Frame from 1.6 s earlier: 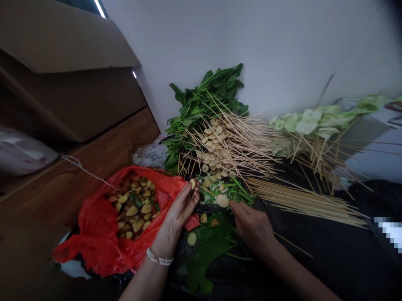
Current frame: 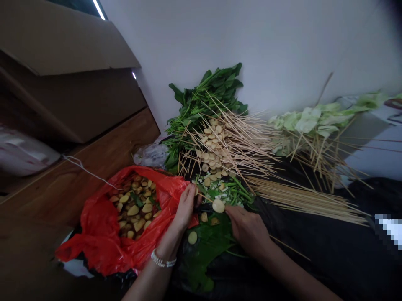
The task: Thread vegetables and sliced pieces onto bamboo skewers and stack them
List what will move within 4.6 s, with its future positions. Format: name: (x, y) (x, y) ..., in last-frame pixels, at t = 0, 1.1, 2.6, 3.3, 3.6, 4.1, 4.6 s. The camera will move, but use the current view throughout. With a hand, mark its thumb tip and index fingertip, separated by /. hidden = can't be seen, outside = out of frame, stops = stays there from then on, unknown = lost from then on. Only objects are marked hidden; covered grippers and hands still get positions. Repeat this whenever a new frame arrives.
round potato slice: (195, 191) (200, 196) (202, 195) (210, 196) (211, 196) (210, 197) (208, 199)
left hand: (196, 185)/(200, 194) (200, 188)/(200, 204) (204, 191)/(202, 206) (199, 190)/(207, 203) (190, 185)/(193, 193) (150, 182)/(149, 181) (150, 188)/(151, 183)
right hand: (232, 214)/(224, 212) (233, 221)/(223, 217) (230, 219)/(221, 222) (229, 211)/(222, 213) stops

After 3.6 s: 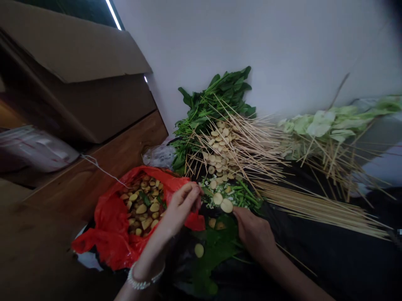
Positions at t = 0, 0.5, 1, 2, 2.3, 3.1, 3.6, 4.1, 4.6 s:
bamboo skewer with potato slice: (233, 210) (232, 211) (231, 212) (236, 208) (235, 208) (234, 210) (234, 207) (232, 198) (238, 204)
round potato slice: (217, 198) (216, 199) (214, 201) (220, 196) (220, 197) (219, 198) (219, 196) (207, 186) (212, 194)
small potato slice: hidden hidden hidden (207, 184) (206, 184) (212, 190) (213, 191) (201, 184) (205, 190)
left hand: (197, 187)/(200, 195) (158, 182)/(157, 180) (158, 187)/(159, 182) (206, 187)/(206, 184) (205, 187)/(204, 186) (213, 192)/(211, 191) (219, 197)/(218, 192) (206, 186)/(208, 187) (212, 192)/(212, 190)
right hand: (239, 216)/(230, 213) (238, 217)/(229, 213) (236, 218)/(228, 215) (241, 212)/(232, 207) (242, 213)/(232, 208) (240, 216)/(230, 214) (239, 211)/(231, 209) (274, 217)/(255, 210) (286, 225)/(264, 214)

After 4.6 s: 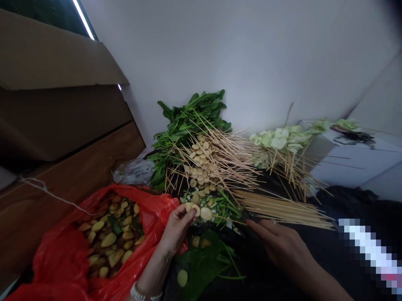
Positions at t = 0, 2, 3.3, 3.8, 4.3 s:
bamboo skewer with potato slice: (221, 218) (222, 157) hidden hidden hidden
round potato slice: (195, 211) (204, 144) hidden hidden hidden
small potato slice: (188, 207) (201, 140) hidden hidden hidden
right hand: (264, 234)/(245, 225) (230, 168)/(224, 162) (216, 189)/(206, 187) (215, 193)/(204, 192) (216, 198)/(206, 197)

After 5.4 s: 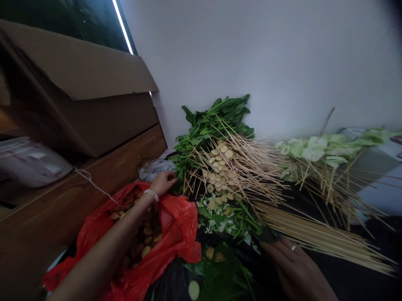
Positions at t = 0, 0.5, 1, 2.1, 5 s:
left hand: (177, 179)/(175, 180) (136, 220)/(138, 221) unknown
right hand: (283, 260)/(262, 248) (271, 255)/(251, 246) (268, 256)/(251, 248) (273, 260)/(254, 251) (255, 270)/(241, 265)

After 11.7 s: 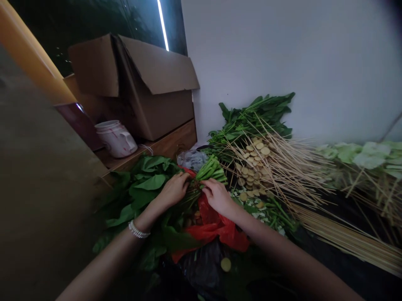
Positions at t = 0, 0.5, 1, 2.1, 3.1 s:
bunch of leafy greens with thick stems: (162, 192) (161, 194) (166, 197) (183, 188) (177, 188)
right hand: (205, 189)/(199, 184) (196, 194)/(190, 179) (211, 186)/(203, 179) (212, 194)/(206, 175) (215, 198)/(208, 175)

